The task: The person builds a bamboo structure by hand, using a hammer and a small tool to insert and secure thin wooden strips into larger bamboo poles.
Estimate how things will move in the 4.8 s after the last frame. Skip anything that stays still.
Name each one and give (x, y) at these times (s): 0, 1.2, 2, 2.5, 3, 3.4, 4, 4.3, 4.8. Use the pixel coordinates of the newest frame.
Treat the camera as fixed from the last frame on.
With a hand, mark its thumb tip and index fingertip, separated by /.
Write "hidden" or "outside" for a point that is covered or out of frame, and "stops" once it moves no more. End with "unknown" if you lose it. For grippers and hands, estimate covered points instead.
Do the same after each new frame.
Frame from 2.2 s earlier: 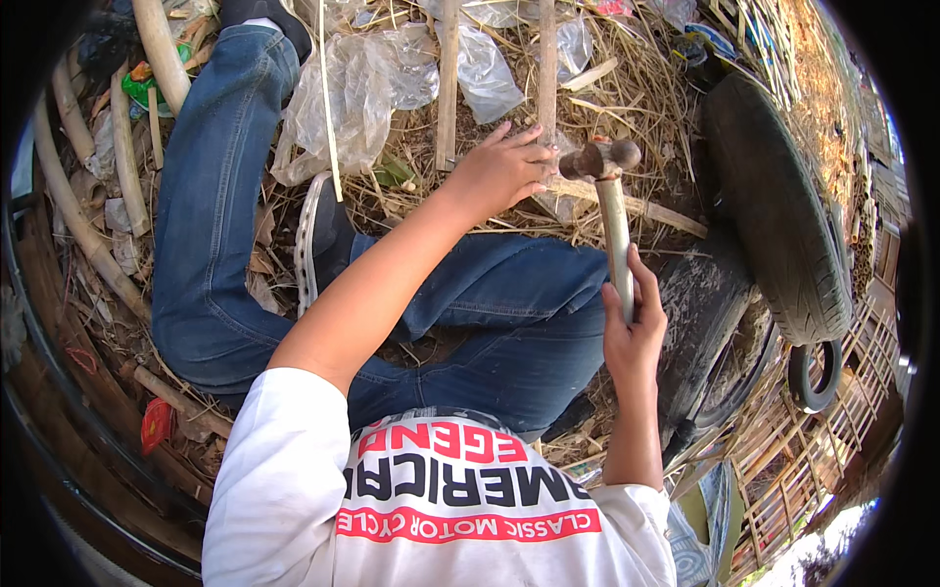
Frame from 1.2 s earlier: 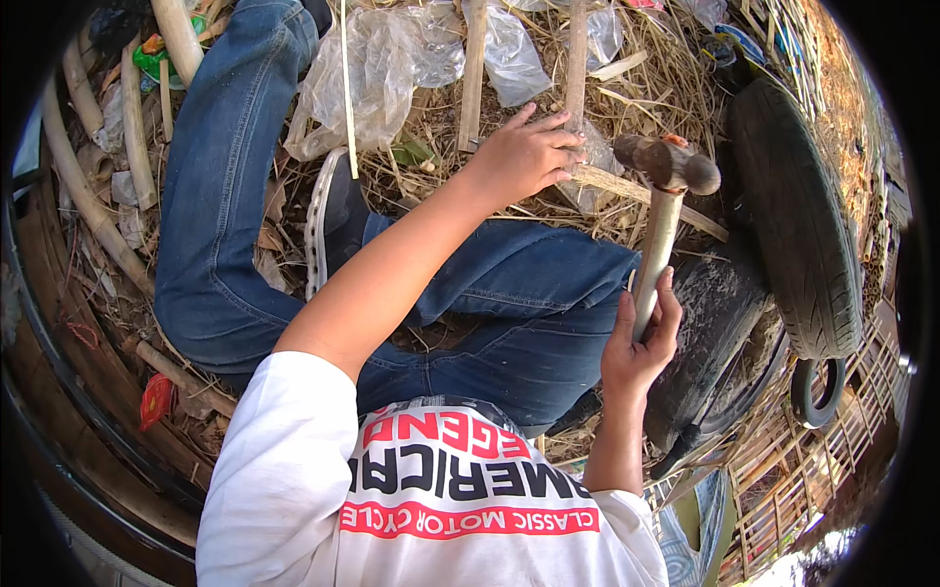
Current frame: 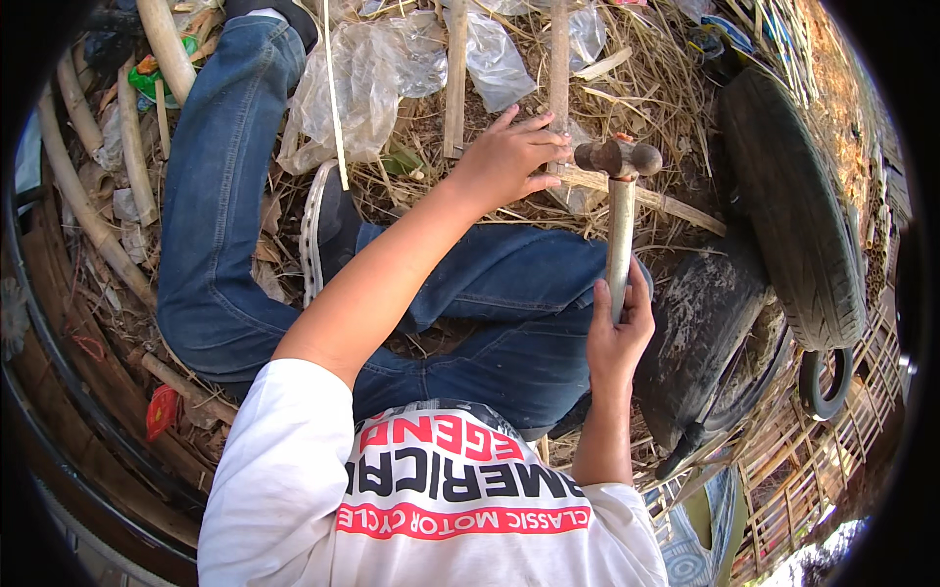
ball-peen hammer with pale handle: (621, 220) (605, 225) (620, 234) (617, 231) (611, 232) (603, 219) (605, 211) (610, 214) (617, 219)
right hand: (600, 283)/(629, 256) (594, 275)/(614, 251) (603, 282)/(617, 265) (601, 279)/(614, 263) (598, 281)/(611, 264) (596, 270)/(612, 249) (597, 262)/(618, 238) (604, 264)/(622, 241) (606, 268)/(627, 240)

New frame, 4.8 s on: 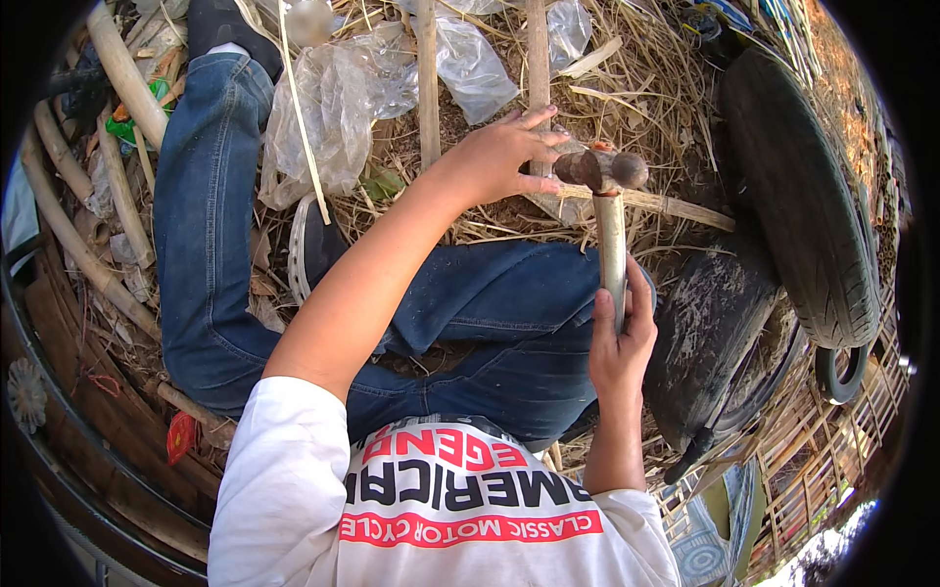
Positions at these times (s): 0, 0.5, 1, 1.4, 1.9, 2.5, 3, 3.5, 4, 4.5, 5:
ball-peen hammer with pale handle: (611, 232) (614, 222) (598, 227) (618, 234) (602, 233) (627, 241) (589, 234) (604, 255) (596, 244) (568, 220) (572, 228)
left hand: (552, 191)/(534, 166) (553, 196)/(550, 163) (552, 204)/(547, 164) (538, 204)/(554, 161) (534, 206)/(552, 156) (534, 209)/(570, 156) (530, 208)/(561, 154) (513, 205)/(516, 134) (491, 194)/(457, 158) (472, 153)/(474, 143) (473, 154)/(481, 141)
right hand: (601, 286)/(623, 254) (609, 286)/(629, 256) (600, 289)/(621, 262) (600, 295)/(623, 272) (593, 294)/(617, 270) (599, 306)/(623, 283) (587, 291)/(607, 271) (590, 311)/(608, 290) (585, 301)/(604, 276) (563, 278)/(588, 240) (560, 289)/(592, 244)

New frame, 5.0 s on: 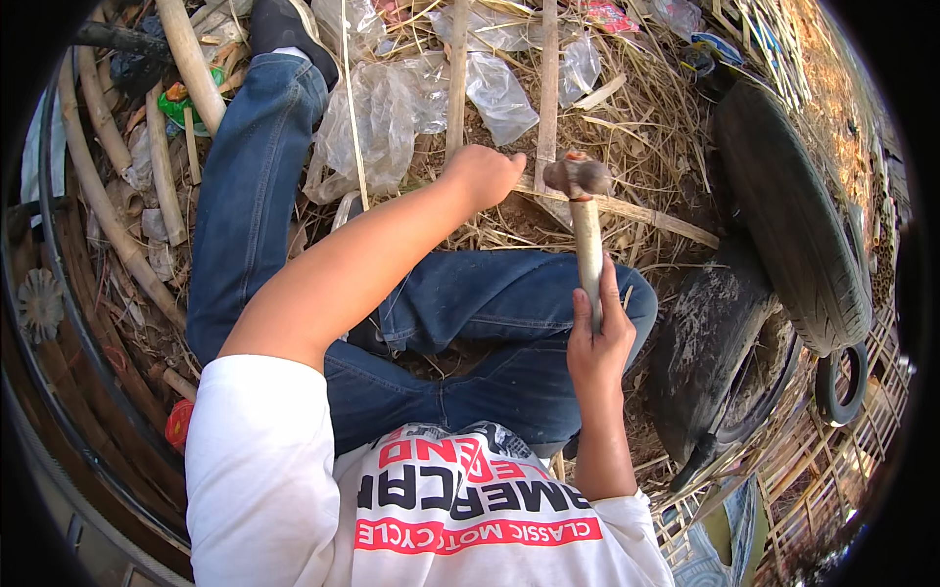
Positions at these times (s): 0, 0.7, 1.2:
ball-peen hammer with pale handle: (586, 233) (607, 231) (638, 302)
right hand: (575, 287)/(603, 247) (582, 279)/(609, 248) (620, 349)/(635, 328)

